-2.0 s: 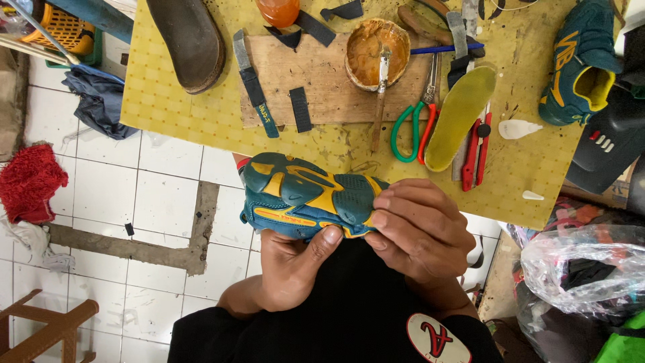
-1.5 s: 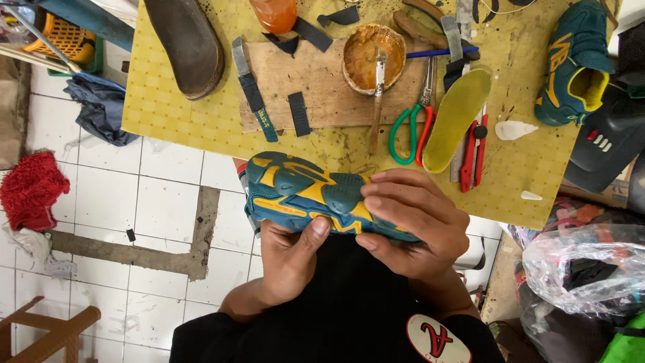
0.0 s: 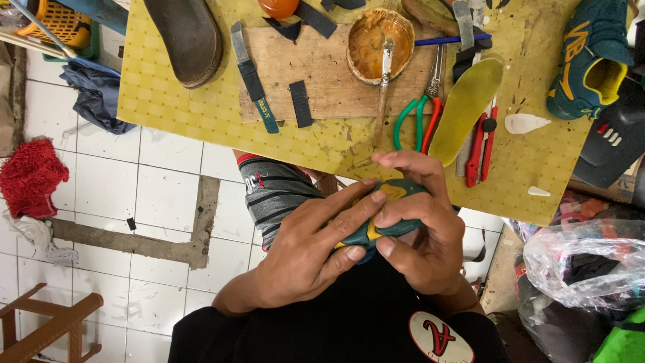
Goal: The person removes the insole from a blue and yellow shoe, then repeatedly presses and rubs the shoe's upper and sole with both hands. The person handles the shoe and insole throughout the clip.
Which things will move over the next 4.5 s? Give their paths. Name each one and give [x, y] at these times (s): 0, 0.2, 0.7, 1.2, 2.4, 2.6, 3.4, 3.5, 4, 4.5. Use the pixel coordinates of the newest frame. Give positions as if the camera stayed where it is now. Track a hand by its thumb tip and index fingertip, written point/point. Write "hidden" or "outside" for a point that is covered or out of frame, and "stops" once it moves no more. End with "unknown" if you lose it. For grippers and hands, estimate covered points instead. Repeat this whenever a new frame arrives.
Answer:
blue and yellow sneaker: [381, 217] [383, 214] [375, 199] [377, 202] [369, 247] [370, 247] [374, 254] [377, 252] [330, 165] [372, 183]
left hand: [363, 253]/[377, 202] [363, 247]/[370, 197] [364, 242]/[366, 194] [375, 245]/[375, 195] [372, 267]/[377, 215] [374, 266]/[380, 216] [360, 246]/[376, 201] [365, 244]/[380, 199] [265, 185]/[306, 149] [316, 211]/[352, 138]
right hand: [382, 239]/[382, 227] [383, 230]/[383, 222] [379, 228]/[389, 212] [390, 207]/[385, 217] [388, 263]/[381, 240] [386, 259]/[380, 242] [390, 244]/[384, 218] [387, 221]/[389, 213] [353, 245]/[360, 208] [401, 269]/[387, 221]

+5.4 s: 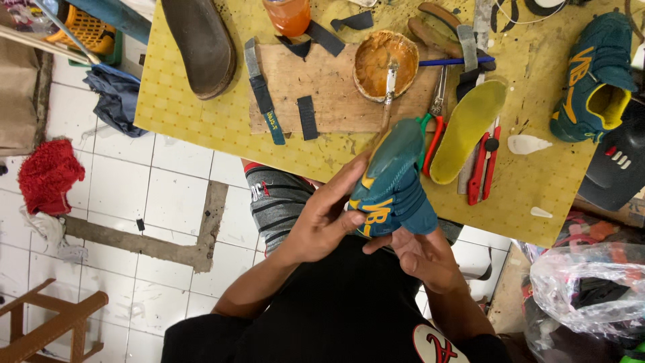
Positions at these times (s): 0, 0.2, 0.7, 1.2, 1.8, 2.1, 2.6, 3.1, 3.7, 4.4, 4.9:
blue and yellow sneaker: [393, 187] [396, 189] [395, 198] [371, 204] [388, 211] [395, 212] [400, 228] [392, 217] [392, 224] [420, 215] [401, 197]
left hand: [365, 219]/[362, 163] [363, 218]/[365, 163] [350, 210]/[369, 170] [318, 208]/[365, 161] [358, 232]/[335, 199] [355, 230]/[341, 206] [361, 253]/[355, 207] [327, 262]/[315, 234] [353, 282]/[337, 250] [359, 319]/[350, 278] [373, 236]/[381, 209]
right hand: [400, 264]/[402, 195] [429, 286]/[407, 206] [456, 287]/[385, 201] [398, 281]/[354, 230] [376, 298]/[366, 223] [378, 302]/[379, 225] [363, 315]/[378, 239] [392, 299]/[420, 292] [429, 309]/[405, 263] [422, 257]/[410, 219] [389, 239]/[393, 202]

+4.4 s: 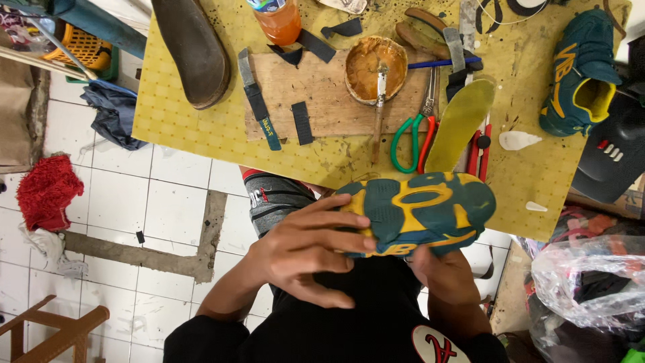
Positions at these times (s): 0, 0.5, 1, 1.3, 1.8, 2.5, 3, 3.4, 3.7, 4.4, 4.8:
blue and yellow sneaker: [413, 212] [394, 194] [374, 207] [372, 211] [329, 195] [333, 177] [355, 154] [352, 160] [350, 163] [331, 150] [340, 151]
left hand: [357, 315]/[347, 275] [368, 233]/[375, 206] [349, 219]/[362, 158] [345, 224]/[371, 174] [285, 166]/[344, 163] [263, 209]/[269, 146] [322, 174]/[322, 140] [300, 214]/[317, 155] [316, 205]/[314, 153] [290, 178]/[293, 137] [293, 171]/[296, 129]
right hand: [418, 254]/[405, 217] [385, 237]/[388, 201] [366, 241]/[356, 226] [368, 247]/[361, 241] [346, 252]/[327, 243] [342, 242]/[357, 191] [344, 222]/[381, 165] [341, 222]/[347, 207] [342, 218]/[345, 208] [335, 228]/[352, 215] [333, 233]/[344, 228]

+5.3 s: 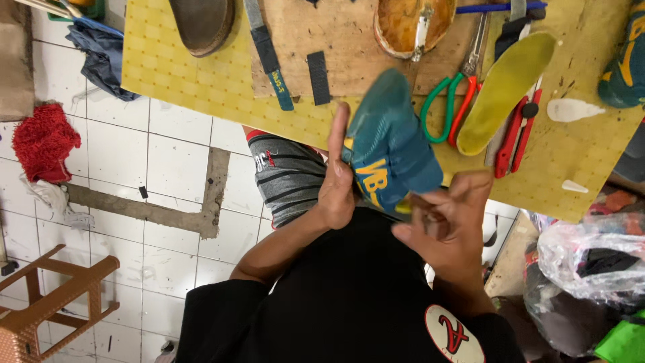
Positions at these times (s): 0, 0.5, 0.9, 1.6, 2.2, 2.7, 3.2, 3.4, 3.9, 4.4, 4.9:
blue and yellow sneaker: [388, 146] [410, 171] [426, 173] [404, 169] [365, 170] [358, 175] [352, 185] [349, 201] [330, 184] [323, 167] [342, 169]
yellow insole: [504, 92] [504, 92] [504, 92] [504, 92] [504, 92] [504, 92] [504, 92] [504, 92] [519, 76] [458, 166] [379, 210]
left hand: [336, 164]/[339, 109] [365, 188]/[379, 137] [379, 182]/[398, 138] [396, 173]/[377, 126] [348, 182]/[361, 137] [329, 146]/[367, 149] [360, 194]/[353, 153] [353, 230]/[314, 149] [326, 217]/[289, 149] [331, 208]/[280, 139] [351, 213]/[312, 153]
right hand: [399, 233]/[435, 173] [431, 296]/[467, 162] [441, 296]/[473, 168] [376, 278]/[426, 180] [381, 261]/[400, 169] [377, 200]/[398, 178] [382, 196]/[381, 206] [367, 219]/[370, 232] [466, 135]/[488, 114] [456, 230]/[464, 210] [385, 249]/[386, 232]

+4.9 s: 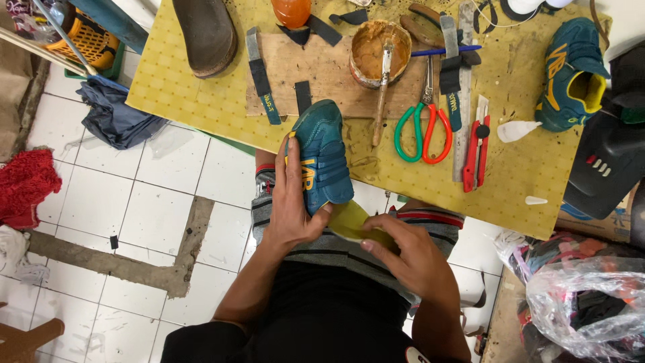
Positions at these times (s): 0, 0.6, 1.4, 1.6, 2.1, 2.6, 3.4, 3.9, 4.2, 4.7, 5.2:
blue and yellow sneaker: [321, 161] [325, 163] [317, 169] [303, 165] [316, 195] [304, 182] [339, 188] [342, 205] [346, 205] [341, 208] [336, 218]
left hand: [329, 205]/[294, 146] [319, 198]/[292, 150] [294, 209]/[261, 177] [288, 207]/[249, 179] [298, 228]/[268, 190] [273, 199]/[239, 180] [282, 198]/[307, 144] [293, 207]/[333, 164] [307, 204]/[337, 157] [303, 185]/[309, 160] [313, 206]/[318, 175]
right hand: [363, 251]/[364, 237] [341, 234]/[347, 216] [346, 216]/[344, 207] [340, 211]/[339, 201] [330, 201]/[341, 195] [331, 204]/[323, 176] [344, 213]/[345, 203] [315, 275]/[333, 207] [331, 243]/[337, 215] [369, 282]/[374, 272] [377, 237]/[383, 201]

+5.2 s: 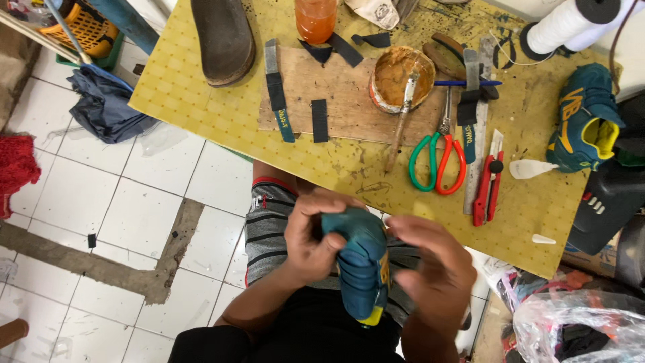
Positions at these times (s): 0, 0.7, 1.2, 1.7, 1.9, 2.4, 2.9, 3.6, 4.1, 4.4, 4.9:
blue and yellow sneaker: [361, 262] [367, 281] [375, 294] [375, 298] [377, 299] [375, 287] [372, 292] [367, 294] stops
left hand: [338, 248]/[342, 212] [373, 262]/[369, 232] [381, 269]/[376, 243] [384, 254]/[386, 249] [388, 253]/[390, 248] [388, 265]/[380, 247] [395, 265]/[391, 249] [388, 260]/[377, 247] [384, 263]/[362, 246] [380, 260]/[363, 243] [383, 264]/[368, 241]
right hand: [403, 285]/[408, 243] [382, 258]/[387, 236] [394, 258]/[399, 246] [394, 252]/[399, 248] [397, 251]/[399, 245] [411, 260]/[413, 253] [406, 252]/[404, 254] [404, 254]/[388, 245] [392, 256]/[386, 245] [391, 253]/[378, 247] [387, 257]/[388, 256]

